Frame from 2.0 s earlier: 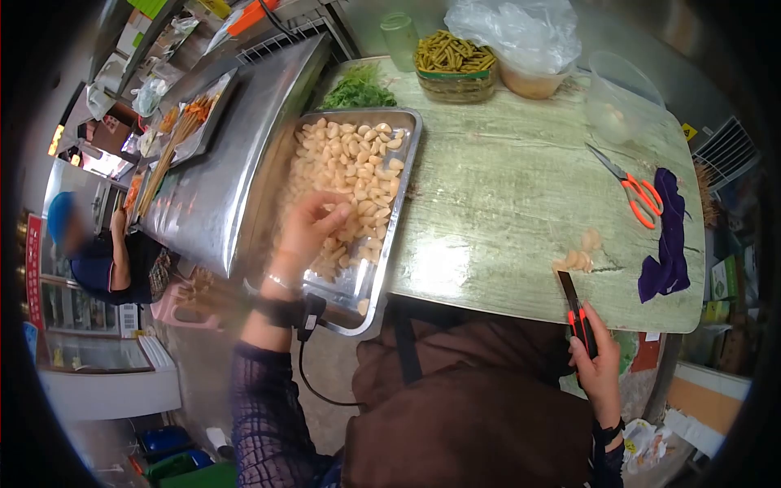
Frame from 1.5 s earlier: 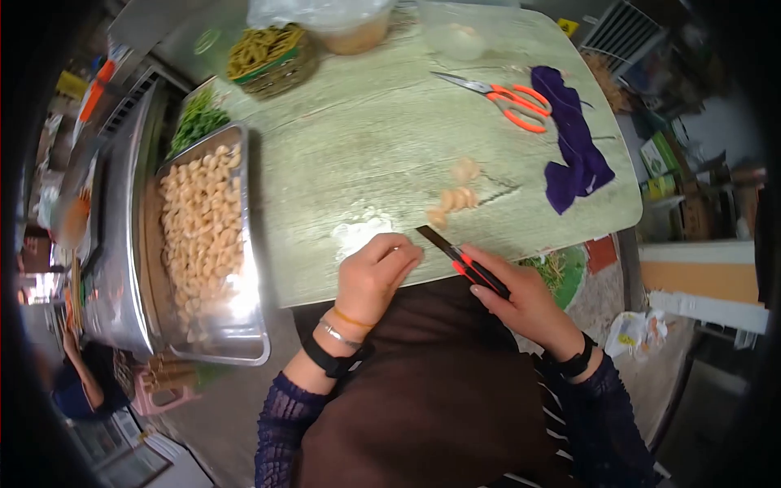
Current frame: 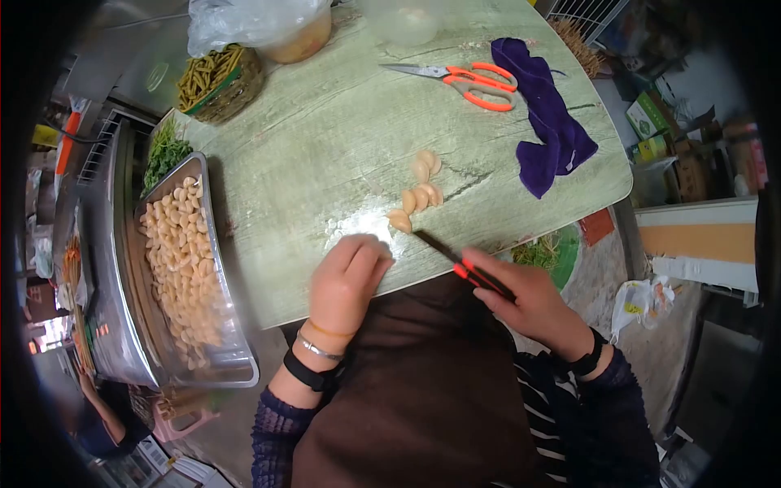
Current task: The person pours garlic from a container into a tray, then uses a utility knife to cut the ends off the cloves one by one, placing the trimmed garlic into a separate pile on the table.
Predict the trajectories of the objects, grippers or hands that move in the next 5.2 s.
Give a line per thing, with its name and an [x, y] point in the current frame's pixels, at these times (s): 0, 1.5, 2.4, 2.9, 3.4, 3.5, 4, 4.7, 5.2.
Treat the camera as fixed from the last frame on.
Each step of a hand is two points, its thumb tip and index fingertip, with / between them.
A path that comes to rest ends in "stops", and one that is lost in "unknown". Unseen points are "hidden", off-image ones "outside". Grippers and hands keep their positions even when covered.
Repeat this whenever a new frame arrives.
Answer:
red and black utility knife: [470, 270] [451, 245] [408, 278] [399, 283] [438, 292] [453, 273] [466, 238] stops
peeled garlic clove: hidden [218, 283] [362, 266] [363, 264] [364, 263] [367, 248] [384, 175] stops
peeled garlic clove: hidden hidden hidden hidden hidden hidden hidden [192, 272] [219, 283]
left hand: [385, 258]/[384, 248] [204, 287]/[208, 272] [357, 276]/[359, 268] unknown
right hand: [478, 294]/[463, 252] [456, 270]/[450, 221] [428, 300]/[402, 259] [425, 305]/[394, 273] [458, 312]/[433, 278] [466, 299]/[451, 256] [470, 264]/[466, 215] [471, 259]/[465, 213] [469, 264]/[459, 216]

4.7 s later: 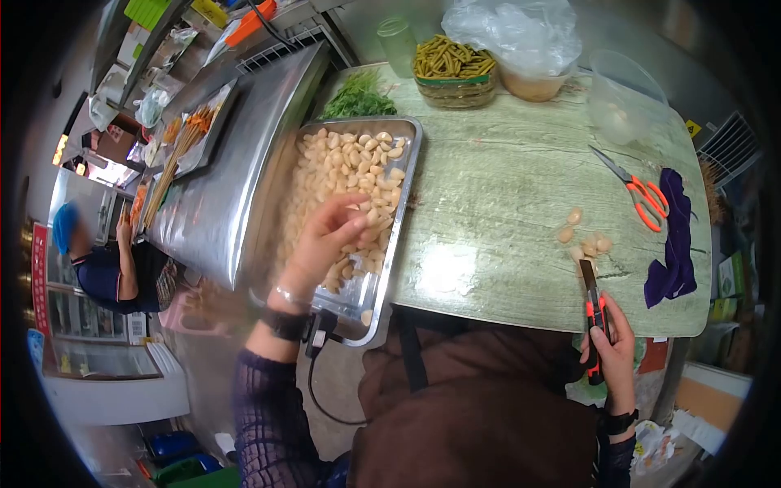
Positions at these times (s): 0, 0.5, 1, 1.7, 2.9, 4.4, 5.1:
red and black utility knife: [596, 312] [594, 316] [584, 316] [561, 317] [599, 309] [590, 307] [566, 323]
peeled garlic clove: [370, 216] [422, 244] [539, 287] [533, 287] hidden [579, 249] [579, 249]
left hand: [361, 217]/[369, 207] [418, 245]/[432, 235] [527, 291]/[537, 286] [517, 296]/[529, 290] [550, 264]/[562, 253] [534, 302]/[544, 297] [521, 300]/[535, 295]
right hand: [592, 330]/[602, 293] [590, 333]/[598, 293] [582, 341]/[589, 300] [564, 342]/[563, 304] [592, 330]/[605, 290] [584, 333]/[593, 292] [569, 347]/[568, 312]

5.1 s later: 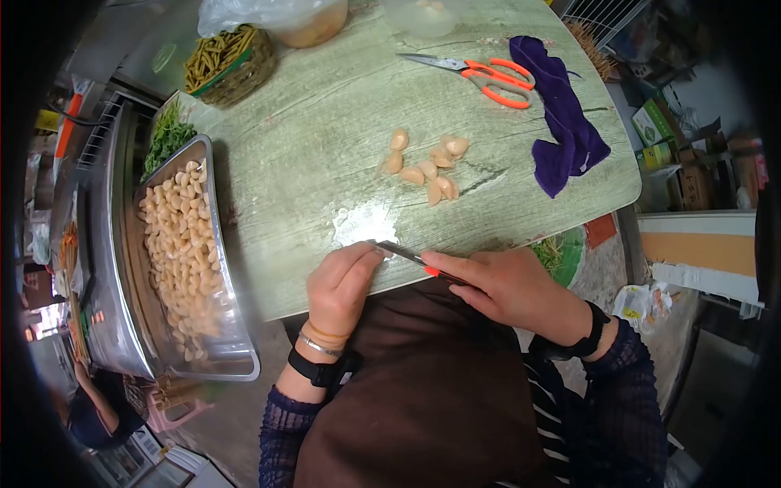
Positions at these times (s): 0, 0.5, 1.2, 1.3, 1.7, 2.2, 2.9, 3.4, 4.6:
red and black utility knife: [433, 268] [417, 267] [482, 220] [486, 218] [489, 215] [487, 213] [482, 222] [488, 214] [486, 212]
left hand: [371, 264]/[378, 254] [371, 264]/[375, 258] [391, 206]/[388, 187] [332, 240]/[325, 221] [197, 288]/[191, 277] [213, 283]/[206, 270] [364, 269]/[367, 245] [229, 299]/[223, 292] [221, 324]/[218, 317]
right hand: [455, 291]/[427, 255] [445, 287]/[413, 254] [483, 246]/[484, 194] [487, 244]/[489, 193] [490, 234]/[493, 187] [490, 233]/[491, 186] [486, 246]/[485, 194] [490, 236]/[492, 188] [488, 230]/[490, 184]

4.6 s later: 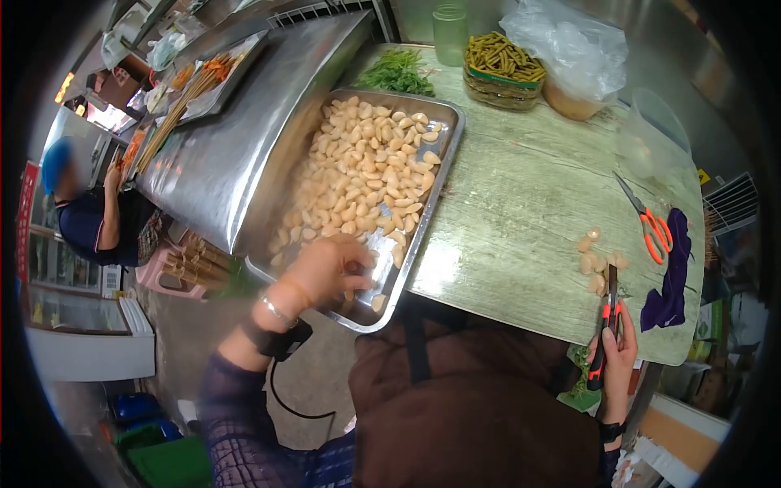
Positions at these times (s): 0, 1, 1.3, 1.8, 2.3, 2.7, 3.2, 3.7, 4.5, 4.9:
red and black utility knife: [610, 317] [610, 317] [611, 316] [611, 317] [610, 316] [610, 315] [609, 316] [610, 321] [582, 332] [576, 334]
peeled garlic clove: hidden hidden hidden hidden hidden hidden [493, 233] [522, 261] [556, 298] [553, 299]
peeled garlic clove: hidden hidden hidden hidden hidden hidden [478, 230] [515, 243] [557, 258] [557, 258]
left hand: [367, 265]/[369, 257] [370, 240]/[375, 232] [386, 228]/[398, 219] [376, 217]/[382, 210] [395, 229]/[397, 227] [422, 187]/[425, 175] [483, 244]/[505, 230] [539, 263]/[549, 261] [548, 308]/[562, 304] [545, 305]/[559, 302]
right hand: [607, 329]/[621, 300] [606, 329]/[619, 301] [606, 328]/[620, 301] [606, 329]/[620, 301] [606, 329]/[620, 300] [606, 328]/[619, 300] [604, 332]/[617, 302] [604, 337]/[619, 304] [576, 355]/[590, 319] [571, 357]/[582, 323]

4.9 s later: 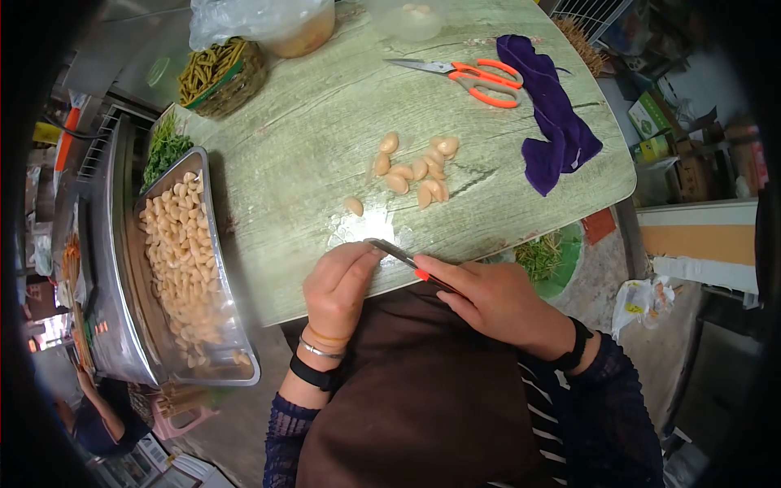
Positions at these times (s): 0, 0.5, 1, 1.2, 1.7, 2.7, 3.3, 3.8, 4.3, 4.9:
red and black utility knife: [423, 272] [415, 267] [429, 268] [462, 273] [456, 259] [403, 273] [437, 280] [465, 240] [470, 232] [436, 259]
peeled garlic clove: [376, 250] [374, 247] [376, 244] [382, 239] [415, 208] stops
peeled garlic clove: [353, 206] [353, 206] [353, 206] [353, 206] [357, 230] [357, 251] [363, 252] hidden hidden [399, 207]
left hand: [371, 263]/[376, 254] [370, 261]/[376, 253] [370, 260]/[373, 254] [383, 247]/[382, 237] [361, 244]/[358, 231] [357, 261]/[356, 256] [365, 259]/[361, 252] [260, 228]/[257, 218] [205, 210]/[205, 196] [379, 276]/[387, 264]
right hand: [441, 297]/[418, 259] [440, 291]/[409, 255] [467, 294]/[430, 264] [481, 296]/[461, 255] [470, 285]/[456, 239] [424, 295]/[397, 258] [460, 301]/[435, 265] [467, 268]/[463, 217] [469, 259]/[469, 209] [450, 287]/[434, 239]

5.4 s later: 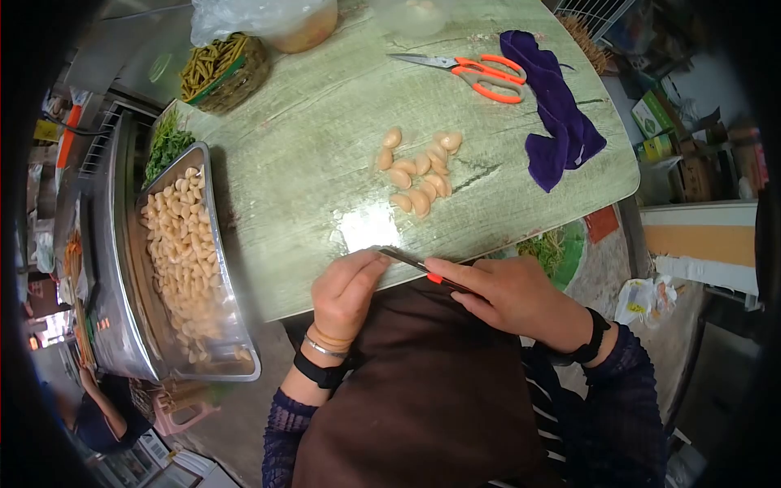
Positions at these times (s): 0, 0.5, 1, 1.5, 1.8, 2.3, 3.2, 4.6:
red and black utility knife: [436, 274] [422, 266] [434, 272] [447, 275] [439, 275] [449, 273] [407, 284] [415, 222]
peeled garlic clove: [384, 257] [385, 254] [396, 257] [400, 257] [393, 254] [382, 250] [353, 250] hidden
left hand: [376, 269]/[383, 261] [378, 269]/[383, 261] [380, 277]/[388, 267] [393, 271]/[392, 266] [397, 263]/[386, 260] [374, 262]/[371, 246] [339, 249]/[343, 239] [247, 332]/[253, 316]
right hand: [459, 298]/[432, 263] [449, 289]/[416, 259] [461, 298]/[430, 267] [474, 299]/[444, 270] [467, 297]/[436, 269] [467, 300]/[446, 255] [427, 307]/[402, 265] [424, 251]/[405, 201]

